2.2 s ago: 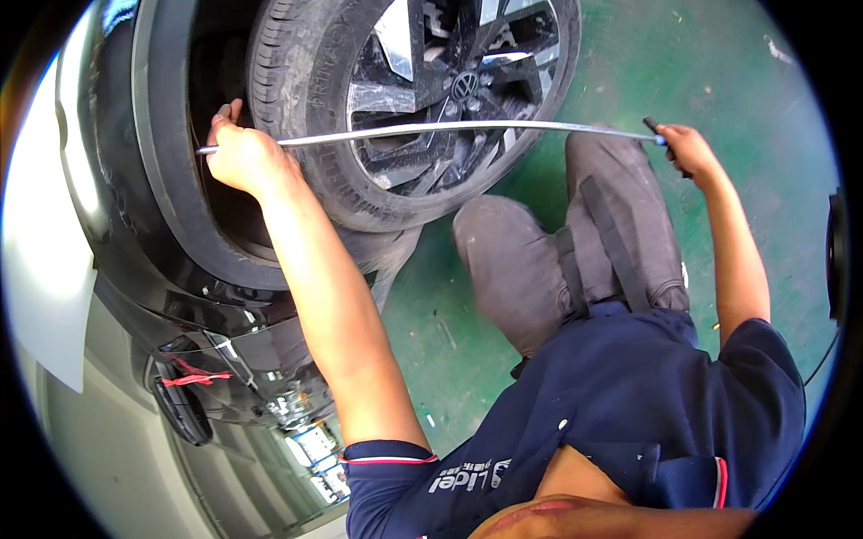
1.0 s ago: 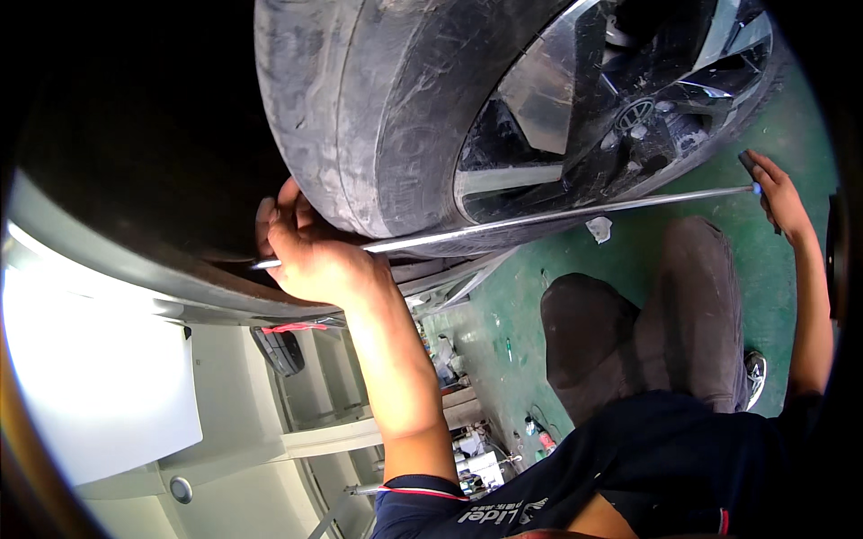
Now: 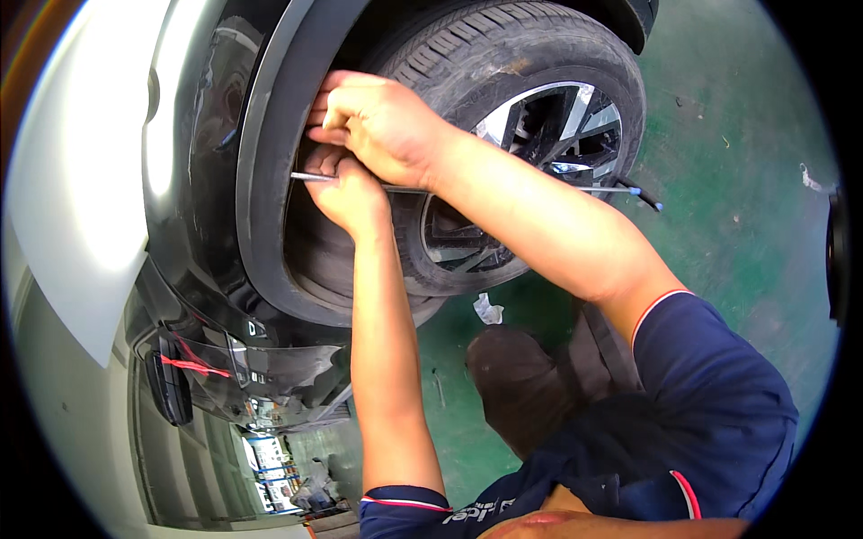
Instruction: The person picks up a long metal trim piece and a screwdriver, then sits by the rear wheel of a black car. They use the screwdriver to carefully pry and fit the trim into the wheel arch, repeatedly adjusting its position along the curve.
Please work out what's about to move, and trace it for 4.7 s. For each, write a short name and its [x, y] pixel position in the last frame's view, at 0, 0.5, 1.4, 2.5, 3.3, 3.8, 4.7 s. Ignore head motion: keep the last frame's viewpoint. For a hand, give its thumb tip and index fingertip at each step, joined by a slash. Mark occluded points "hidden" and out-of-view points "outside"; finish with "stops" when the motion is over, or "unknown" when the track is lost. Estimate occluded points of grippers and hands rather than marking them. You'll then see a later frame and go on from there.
long metal rod with black T-handle: [472, 191] [457, 182] [528, 186] [506, 179] [492, 191] stops
left hand: [348, 151]/[344, 139] [352, 148]/[339, 135] [354, 138]/[360, 127] [327, 135]/[342, 118] [329, 137]/[338, 121] [331, 135]/[342, 118] [335, 131]/[344, 117]
right hand: [327, 116]/[299, 101] [386, 111]/[361, 91] [684, 228]/[685, 246] [680, 215]/[684, 231] [659, 238]/[662, 254] [653, 238]/[654, 249] [659, 251]/[657, 257]

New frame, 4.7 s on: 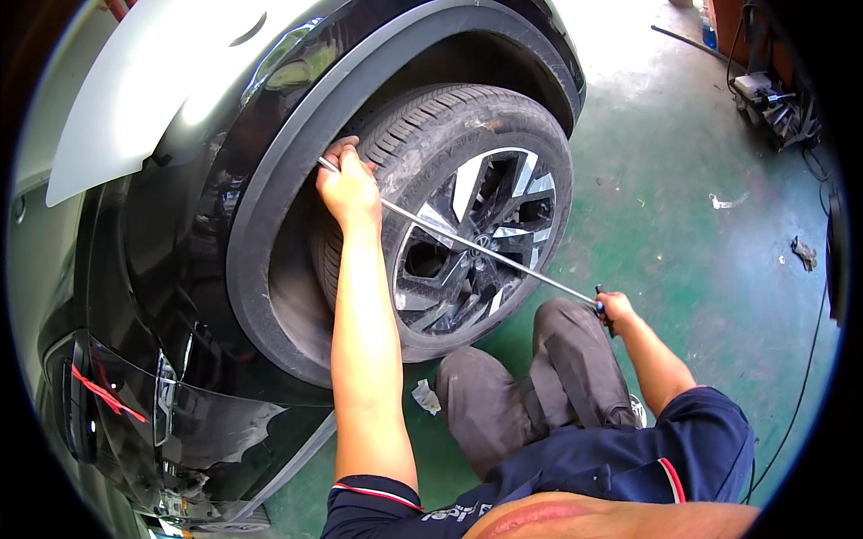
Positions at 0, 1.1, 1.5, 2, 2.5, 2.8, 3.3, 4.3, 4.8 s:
long metal rod with black T-handle: [456, 239] [453, 234] [462, 225] [463, 245] [464, 244] [456, 247] [445, 258] [460, 250] [446, 260]
left hand: [350, 147]/[359, 139] [360, 137]/[360, 133] [358, 124]/[361, 119] [362, 141]/[370, 145] [367, 130]/[378, 132] [359, 132]/[367, 134] [351, 134]/[358, 143] stops
right hand: [597, 298]/[596, 304] [576, 300]/[577, 309] [579, 304]/[579, 310] [585, 342]/[592, 352] [570, 336]/[567, 345] [567, 333]/[564, 343] [556, 339]/[555, 349] [581, 330]/[581, 341] [551, 341]/[552, 352]

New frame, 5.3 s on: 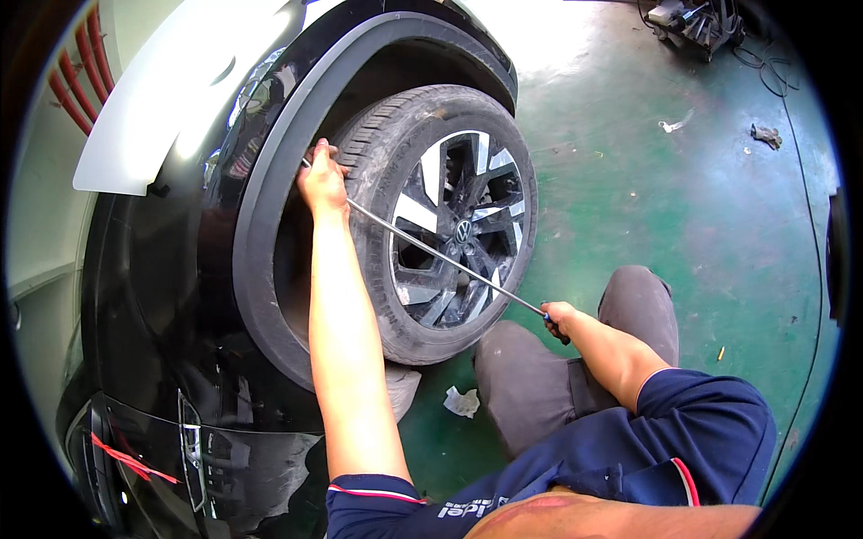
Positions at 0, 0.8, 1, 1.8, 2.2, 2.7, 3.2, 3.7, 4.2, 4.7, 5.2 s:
long metal rod with black T-handle: [421, 245] [435, 236] [436, 235] [438, 231] [442, 230] [444, 225] [449, 221] [446, 224] [445, 215] [444, 225] [439, 233]
left hand: [324, 142]/[332, 151] [324, 140]/[337, 148] [324, 139]/[336, 147] [320, 141]/[339, 154] [320, 141]/[345, 159] [329, 146]/[339, 139] [323, 144]/[336, 134] [333, 156]/[333, 132] [337, 163]/[341, 139] [337, 165]/[348, 149] [329, 164]/[338, 149]
right hand: [542, 307]/[545, 317] [566, 291]/[566, 299] [567, 289]/[570, 298] [571, 287]/[575, 295] [577, 281]/[578, 290] [585, 273]/[588, 281] [590, 264]/[594, 272] [590, 266]/[592, 273] [596, 245]/[601, 253] [588, 264]/[591, 272] [583, 275]/[588, 282]

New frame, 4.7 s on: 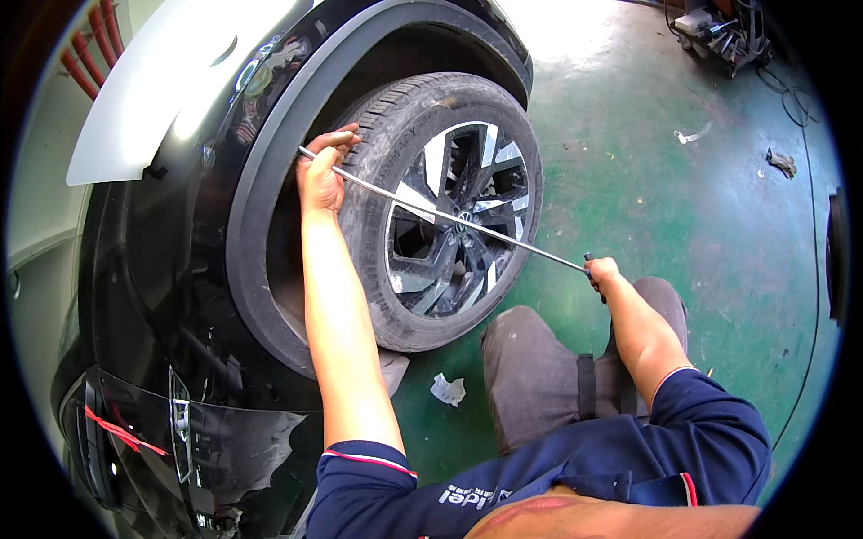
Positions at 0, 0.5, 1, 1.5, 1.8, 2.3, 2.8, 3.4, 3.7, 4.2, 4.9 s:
long metal rod with black T-handle: [442, 216] [437, 223] [439, 229] [429, 235] [428, 239] [426, 241] [433, 246] [435, 239] [427, 240] [427, 246] [435, 244]
white reflector board: [143, 86] [143, 86] [143, 86] hidden hidden hidden [175, 106] outside outside outside outside
left hand: [336, 150]/[348, 135] [328, 148]/[338, 134] [323, 139]/[339, 136] [320, 145]/[334, 140] [310, 141]/[325, 133] [310, 132]/[323, 127] [326, 123]/[337, 122] [328, 118]/[336, 119] [322, 123]/[332, 120] stops
right hand: [586, 266]/[588, 275] [579, 277]/[583, 285] [566, 295]/[567, 304] [560, 299]/[562, 307] [559, 301]/[562, 308] [547, 303]/[550, 313] [203, 13]/outside outside outside outside outside

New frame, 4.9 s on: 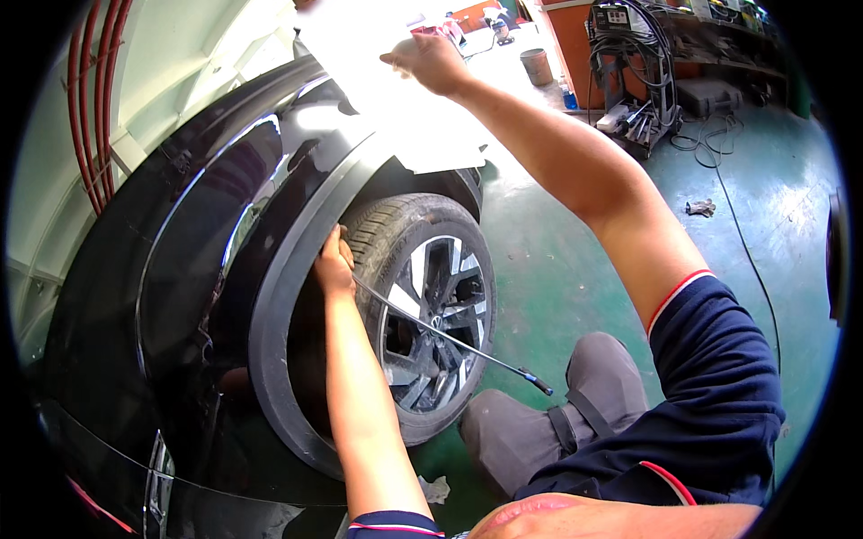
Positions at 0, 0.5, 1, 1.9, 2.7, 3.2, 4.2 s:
long metal rod with black T-handle: [431, 329] [439, 329] [425, 327] [442, 310] [426, 328] [426, 330] [416, 336]
white reflector board: [398, 88] [375, 73] [392, 92] hidden [416, 120] stops
right hand: [388, 56]/[402, 52] [356, 55]/[373, 41] [495, 131]/[499, 125] [530, 373]/[535, 379] [527, 380]/[530, 388] [527, 386]/[531, 394] [518, 394]/[522, 402]

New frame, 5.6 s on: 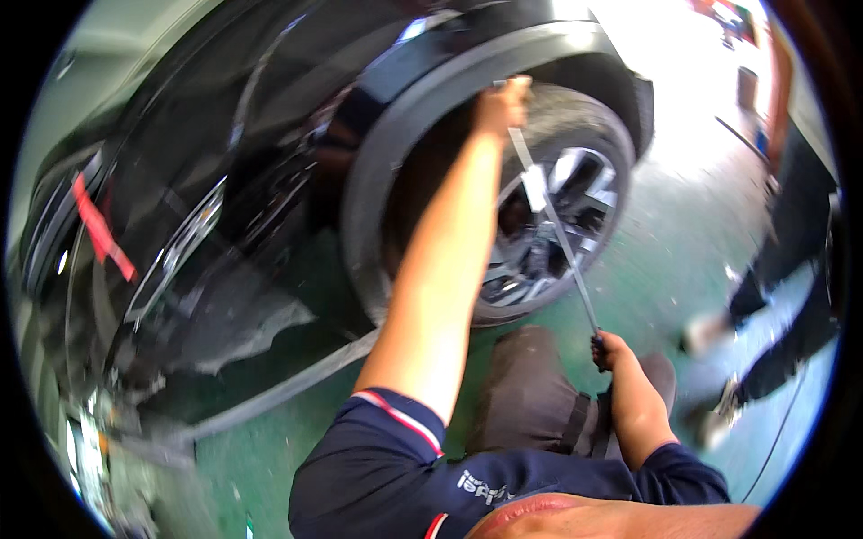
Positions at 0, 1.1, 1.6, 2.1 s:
long metal rod with black T-handle: [553, 216] [539, 233] [539, 213] [531, 216]
left hand: [536, 82]/[534, 98] [512, 86]/[520, 102] [518, 76]/[528, 98] [512, 76]/[520, 94]
right hand: [601, 330]/[599, 341] [571, 350]/[571, 361] [584, 332]/[580, 341] [577, 332]/[576, 342]

